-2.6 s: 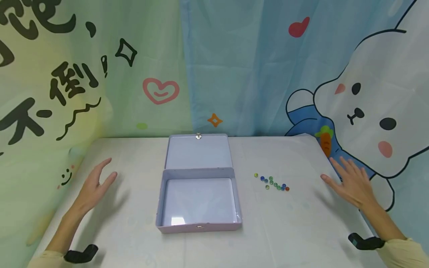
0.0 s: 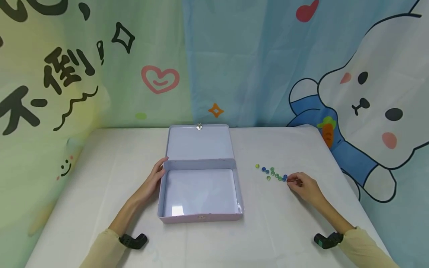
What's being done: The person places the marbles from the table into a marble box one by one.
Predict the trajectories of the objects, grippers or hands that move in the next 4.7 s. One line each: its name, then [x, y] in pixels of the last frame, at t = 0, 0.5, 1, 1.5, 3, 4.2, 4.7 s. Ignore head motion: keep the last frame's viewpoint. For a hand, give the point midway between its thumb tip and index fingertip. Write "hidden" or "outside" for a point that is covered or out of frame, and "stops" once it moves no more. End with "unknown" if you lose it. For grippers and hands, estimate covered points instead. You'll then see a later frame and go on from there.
red marble: [288, 180] [288, 180] [288, 180] [276, 166] hidden [167, 180] [167, 180]
right hand: [291, 180] [292, 180] [291, 179] [278, 165] [180, 182] [182, 176] [221, 155]

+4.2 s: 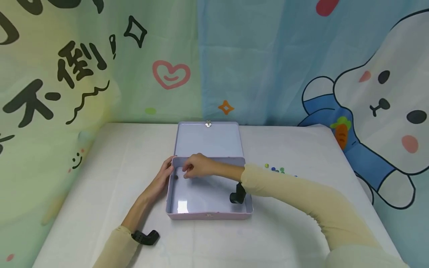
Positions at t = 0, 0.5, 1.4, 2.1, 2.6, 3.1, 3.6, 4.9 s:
dark blue marble: [296, 177] [296, 177] [296, 177] [296, 177] [298, 175] [300, 163] [272, 158] [187, 171]
right hand: [191, 173] [231, 154] [302, 174] [299, 178] [301, 175] [302, 163] [275, 158] [194, 171]

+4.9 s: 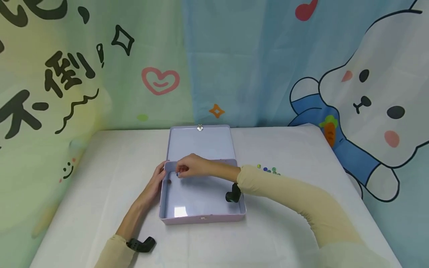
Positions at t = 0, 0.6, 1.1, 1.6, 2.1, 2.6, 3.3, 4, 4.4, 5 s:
dark blue marble: [178, 174] [172, 183] [174, 184] [199, 182] stops
blue marble: [285, 179] [285, 179] [285, 179] [285, 179] [285, 179] [285, 179] [285, 179] [286, 178] [286, 179] [285, 170]
right hand: [185, 175] [179, 181] [180, 183] [183, 180] [197, 172] [241, 145] [293, 169] [289, 178] [289, 179] [289, 170]

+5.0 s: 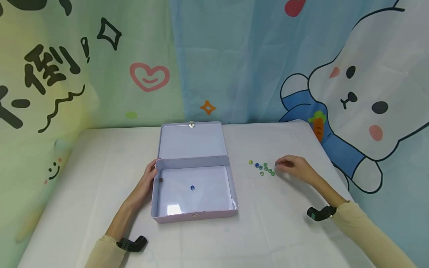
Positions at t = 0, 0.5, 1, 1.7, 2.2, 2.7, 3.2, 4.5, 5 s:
blue marble: [276, 165] [258, 159] [230, 153] [184, 156] [170, 183] [167, 188] [167, 188] [197, 196] [197, 196]
right hand: [280, 165] [263, 159] [235, 155] [192, 158] [178, 183] [175, 188] [174, 188] [231, 151] [281, 160]

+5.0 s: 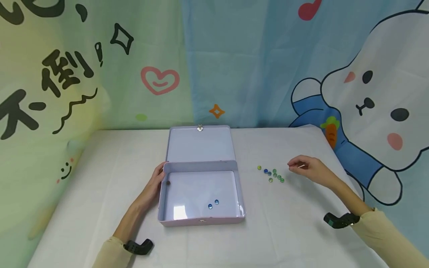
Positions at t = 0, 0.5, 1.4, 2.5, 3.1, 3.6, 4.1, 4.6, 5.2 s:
green marble: [282, 180] [282, 180] [282, 179] [276, 170] [242, 156] [206, 158] [181, 174] [177, 190] [175, 191]
right hand: [291, 166] [290, 178] [285, 179] [281, 170] [249, 156] [212, 159] [189, 174] [184, 189] [181, 189]

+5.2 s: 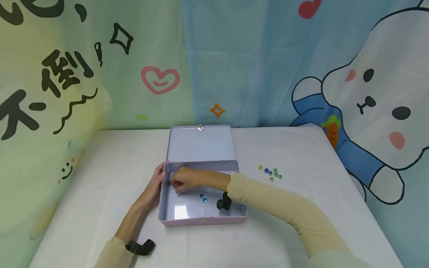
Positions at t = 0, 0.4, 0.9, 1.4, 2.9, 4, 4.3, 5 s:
green marble: [176, 191] [206, 202] stops
green marble: [280, 176] [280, 176] [280, 176] [280, 176] [280, 176] [281, 175] [275, 171] [242, 164]
right hand: [182, 189] [183, 180] [232, 156] [271, 159] [283, 175] [286, 174] [279, 171] [248, 164]

